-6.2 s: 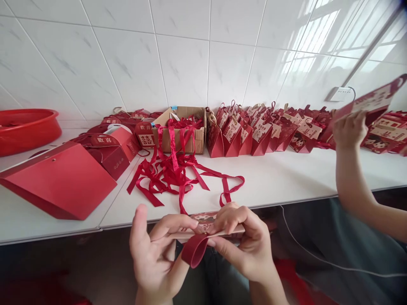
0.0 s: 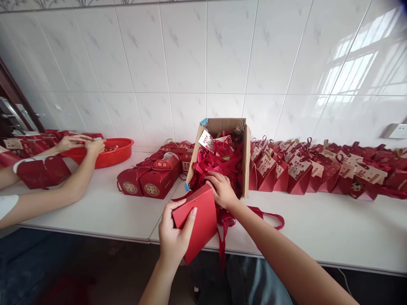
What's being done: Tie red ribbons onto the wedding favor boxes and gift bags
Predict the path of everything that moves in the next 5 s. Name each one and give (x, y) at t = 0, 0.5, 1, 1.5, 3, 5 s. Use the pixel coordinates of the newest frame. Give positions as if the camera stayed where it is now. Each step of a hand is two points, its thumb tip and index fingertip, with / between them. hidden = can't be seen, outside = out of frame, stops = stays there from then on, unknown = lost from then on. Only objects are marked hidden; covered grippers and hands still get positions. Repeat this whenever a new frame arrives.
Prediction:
plain red triangular favor box: (199, 222) (194, 224) (185, 226) (185, 227) (226, 229) (225, 227)
cardboard box of red ribbons: (219, 158) (215, 167) stops
white wedding couple card: (207, 141) (207, 141) (208, 140) (200, 136) (232, 211) (222, 209)
left hand: (192, 210)/(184, 203) (193, 211)/(184, 204) (198, 149)/(199, 143) (195, 126)/(196, 125) (227, 198)/(224, 193) (212, 202)/(212, 198)
right hand: (207, 183)/(203, 180) (211, 201)/(203, 177) (210, 198)/(206, 194) (213, 193)/(207, 189) (241, 196)/(240, 195) (211, 153)/(214, 152)

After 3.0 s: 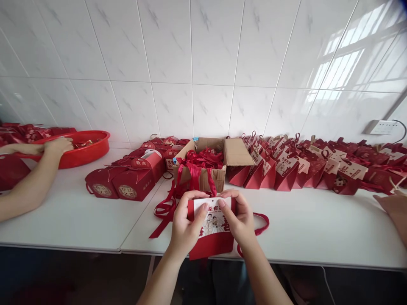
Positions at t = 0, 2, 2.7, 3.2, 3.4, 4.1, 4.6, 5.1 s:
plain red triangular favor box: (212, 230) (198, 222) (199, 221) (201, 222) (202, 222) (222, 284) outside outside
white wedding couple card: (213, 216) (201, 215) (202, 214) (204, 214) (205, 213) (222, 270) outside (229, 297)
dark red flower-ended strap: hidden hidden hidden hidden hidden (264, 197) (268, 258) (248, 254)
left hand: (206, 204)/(203, 197) (189, 209)/(188, 205) (191, 207)/(190, 205) (193, 208)/(191, 204) (195, 207)/(193, 203) (208, 240)/(200, 218) (260, 303)/(252, 242) (222, 259)/(222, 236)
right hand: (221, 201)/(221, 200) (196, 151)/(199, 149) (192, 162)/(197, 165) (188, 173)/(188, 169) (191, 159)/(191, 159) (288, 146)/(286, 142) (320, 224)/(311, 238) (290, 251)/(276, 257)

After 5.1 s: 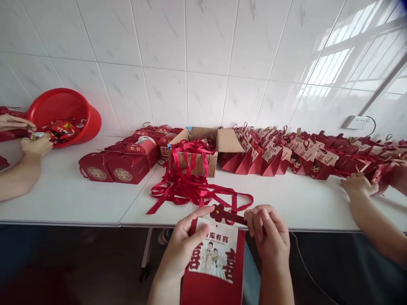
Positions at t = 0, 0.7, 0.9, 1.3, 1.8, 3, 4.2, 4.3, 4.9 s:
plain red triangular favor box: (215, 269) (232, 252) (234, 250) (235, 250) (235, 249) (229, 240) (232, 246) stops
white wedding couple card: (214, 252) (234, 244) (235, 245) (235, 250) (235, 248) (229, 231) (233, 238) stops
dark red flower-ended strap: (230, 217) (239, 219) (237, 222) (238, 234) (236, 231) (261, 235) (237, 228) stops
left hand: (210, 222)/(210, 207) (228, 232)/(237, 219) (230, 233)/(229, 208) (232, 244)/(242, 225) (232, 242)/(239, 230) (222, 218)/(221, 215) (226, 226)/(228, 221) stops
right hand: (263, 212)/(252, 217) (238, 223)/(238, 216) (241, 225)/(242, 229) (240, 237)/(237, 241) (240, 232)/(239, 234) (267, 239)/(265, 243) (239, 229)/(237, 230) stops

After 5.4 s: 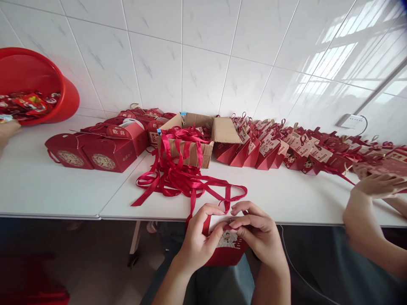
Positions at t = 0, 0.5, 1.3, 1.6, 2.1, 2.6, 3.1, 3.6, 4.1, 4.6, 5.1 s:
plain red triangular favor box: (225, 243) (225, 242) (227, 244) (227, 243) (225, 245) (232, 243) (235, 246) (232, 241) stops
white wedding couple card: (227, 235) (227, 234) (227, 237) (225, 238) (226, 242) (234, 237) (237, 240) (233, 235) (233, 233) (230, 239) (230, 239)
dark red flower-ended strap: (231, 226) (232, 225) (231, 226) (233, 227) (236, 230) (259, 244) (269, 246) (256, 242) (253, 238) (247, 242) (247, 243)
left hand: (221, 223)/(222, 216) (220, 223)/(220, 217) (220, 225)/(221, 221) (227, 234)/(221, 225) (222, 231)/(213, 229) (227, 240)/(227, 234) (233, 251)/(227, 253) (229, 238)/(223, 241) (230, 242)/(226, 243) (232, 245)/(227, 244) (233, 245)/(228, 244)
right hand: (232, 226)/(229, 229) (231, 226)/(231, 228) (231, 224)/(229, 227) (229, 225)/(237, 218) (252, 226)/(246, 227) (278, 244)/(295, 250) (286, 233)/(327, 243) (275, 231)/(273, 222) (247, 229)/(242, 221) (238, 237)/(236, 233) (239, 235)/(236, 234)

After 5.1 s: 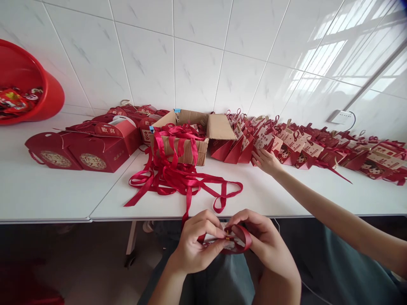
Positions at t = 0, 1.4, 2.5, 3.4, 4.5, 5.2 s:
plain red triangular favor box: (226, 238) (219, 238) (222, 238) (224, 238) (213, 259) (269, 184)
white wedding couple card: (226, 236) (215, 234) (219, 235) (224, 234) (202, 245) (271, 177)
dark red flower-ended strap: (242, 238) (238, 239) (239, 232) (231, 218) (191, 217) (280, 164)
left hand: (229, 241)/(224, 241) (225, 235)/(219, 229) (227, 228)/(220, 217) (224, 221)/(219, 223) (188, 208)/(188, 214) (188, 206)/(190, 209)
right hand: (235, 231)/(232, 230) (235, 239)/(231, 239) (235, 228)/(231, 220) (243, 212)/(239, 213) (216, 253)/(212, 218) (259, 195)/(273, 190)

